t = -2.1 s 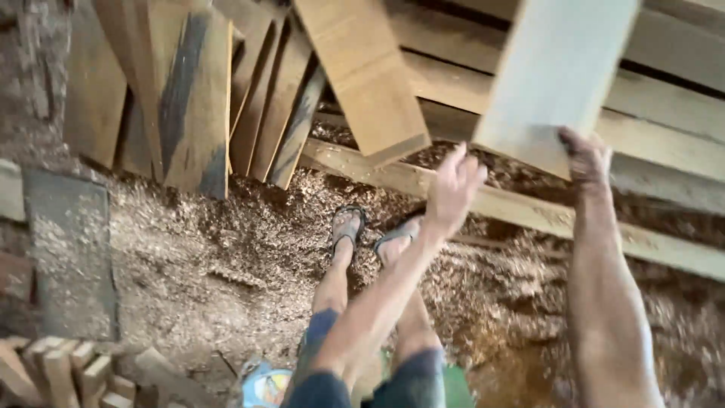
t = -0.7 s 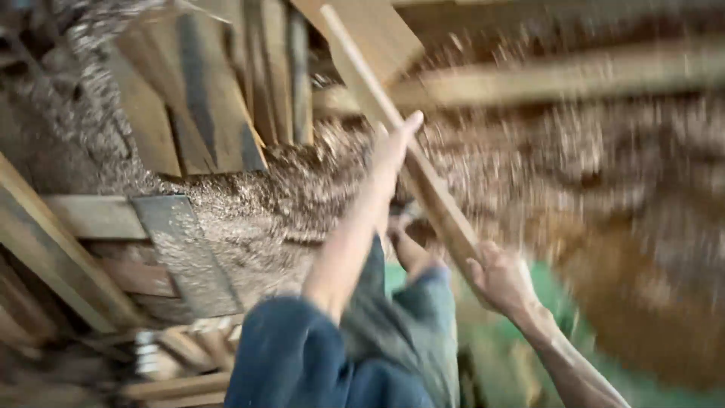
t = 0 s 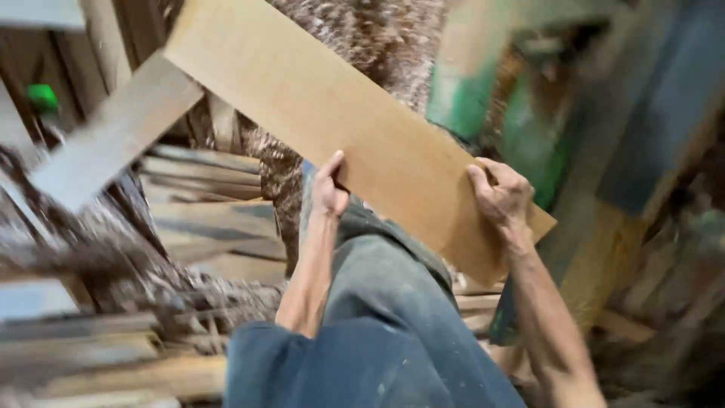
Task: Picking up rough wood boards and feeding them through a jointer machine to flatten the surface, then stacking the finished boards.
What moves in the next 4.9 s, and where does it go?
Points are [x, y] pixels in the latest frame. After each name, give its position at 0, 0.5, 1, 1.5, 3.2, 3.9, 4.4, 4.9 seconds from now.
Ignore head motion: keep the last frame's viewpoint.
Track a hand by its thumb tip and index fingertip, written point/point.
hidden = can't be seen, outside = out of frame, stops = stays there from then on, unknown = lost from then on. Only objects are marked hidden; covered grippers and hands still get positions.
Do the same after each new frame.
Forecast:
golden tan wood board: [357, 130] [697, 245] [564, 214] [646, 260] hidden hidden [709, 77] [635, 154]
left hand: [344, 160]/[348, 155] [570, 249]/[588, 238] [542, 302]/[542, 301] [687, 302]/[625, 226] [383, 179]/[353, 182] [384, 166]/[366, 167] [699, 94]/[644, 55] [634, 223]/[595, 168]
right hand: [470, 175]/[476, 172] [624, 335]/[657, 335] [547, 338]/[559, 339] [610, 307]/[613, 310] unknown

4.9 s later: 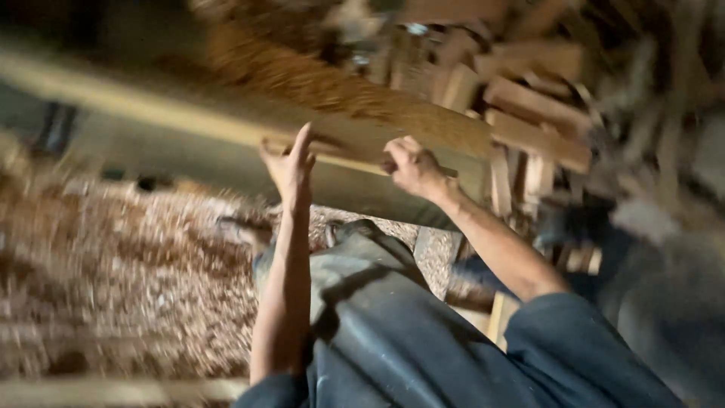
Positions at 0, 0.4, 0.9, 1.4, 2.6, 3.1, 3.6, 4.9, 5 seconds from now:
golden tan wood board: [232, 122] [250, 126] [282, 119] [234, 111] hidden hidden hidden outside outside
left hand: [312, 123]/[263, 136] [356, 138]/[318, 137] [288, 109]/[248, 121] [190, 74]/[169, 84] [256, 279]/[261, 286] [242, 289]/[252, 294] [228, 299]/[239, 298] outside outside
right hand: [388, 169]/[390, 160] [426, 174]/[420, 155] [380, 148]/[397, 123] [298, 130]/[318, 104] unknown

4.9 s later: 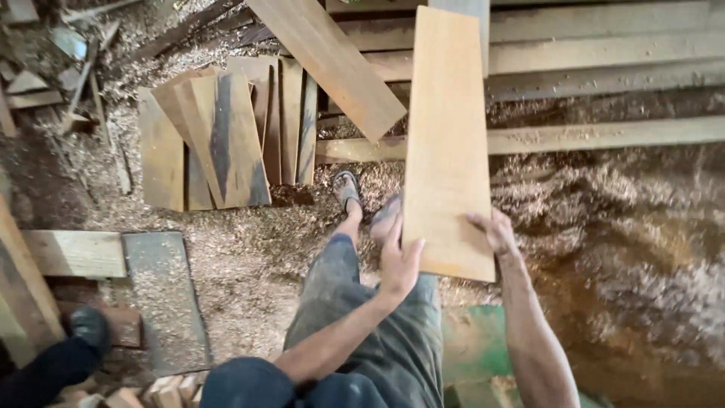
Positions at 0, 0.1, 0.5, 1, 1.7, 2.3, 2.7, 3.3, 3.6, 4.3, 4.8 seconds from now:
golden tan wood board: [449, 142] [455, 115] [477, 51] [434, 136] stops
brown board with grey streaks: [326, 57] [326, 57] [326, 57] [326, 57] [348, 96] [324, 151] [381, 282] [380, 406] outside outside outside
left hand: [424, 240]/[403, 214] [430, 209]/[408, 187] [451, 123]/[436, 109] [413, 136]/[399, 135] [355, 209]/[341, 211] [337, 172]/[324, 162] [353, 258]/[356, 254] outside outside outside outside
right hand: [463, 217]/[473, 215] [472, 189]/[480, 189] [493, 121]/[508, 108] [462, 69]/[462, 64] [378, 130]/[397, 130] [389, 253]/[393, 247] [429, 385]/[434, 376] outside outside outside outside

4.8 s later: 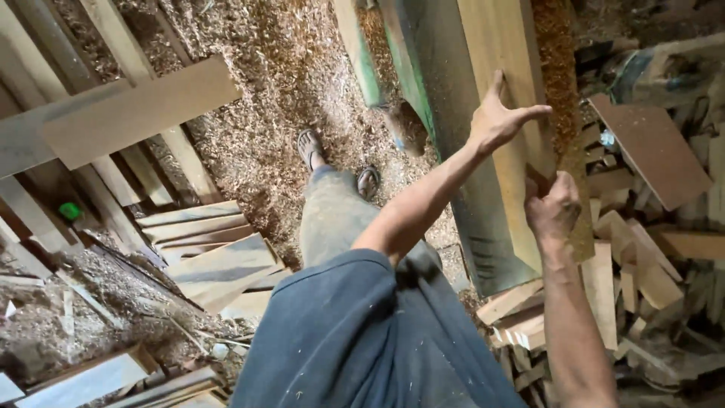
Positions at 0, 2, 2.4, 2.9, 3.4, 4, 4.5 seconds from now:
brown board with grey streaks: [510, 108] [617, 199] outside outside outside outside hidden
left hand: [549, 99]/[496, 67] [639, 256]/[683, 143] outside outside outside outside [307, 15]/[299, 20]
right hand: [526, 174]/[551, 180] [714, 179]/outside [533, 209]/[580, 198] [516, 55]/[537, 41] [503, 60]/[529, 48] outside unknown

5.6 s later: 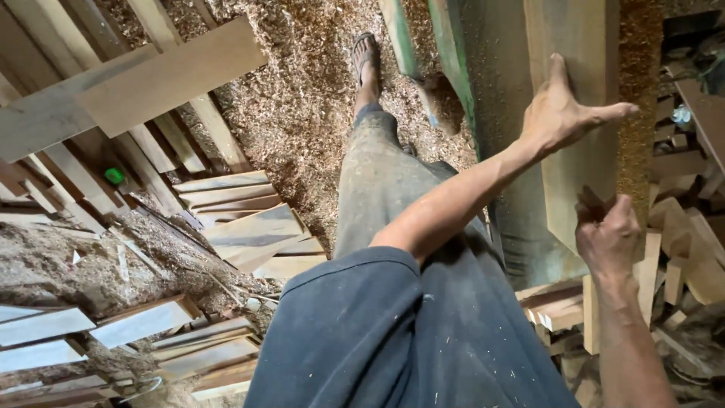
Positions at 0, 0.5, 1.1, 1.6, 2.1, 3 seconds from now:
brown board with grey streaks: [575, 96] outside outside outside outside outside
left hand: [630, 104]/[550, 51] outside outside [325, 93]/[307, 100] [322, 105]/[313, 113] [301, 43]/[307, 51]
right hand: [594, 203]/[607, 207] [583, 113]/[626, 104] outside outside outside outside

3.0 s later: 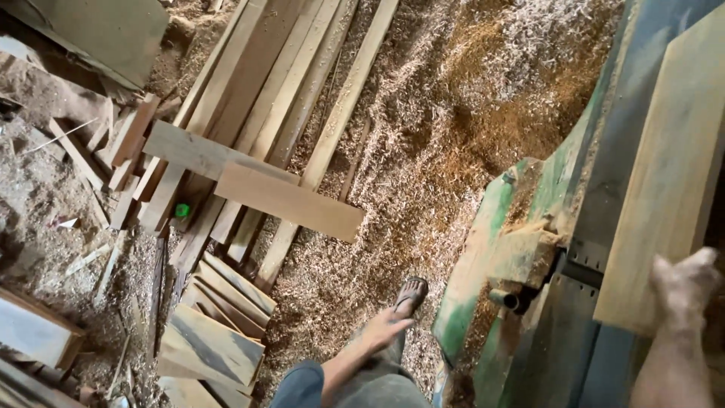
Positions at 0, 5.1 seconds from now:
left hand: [415, 321]/[409, 319] [386, 303]/[372, 299]

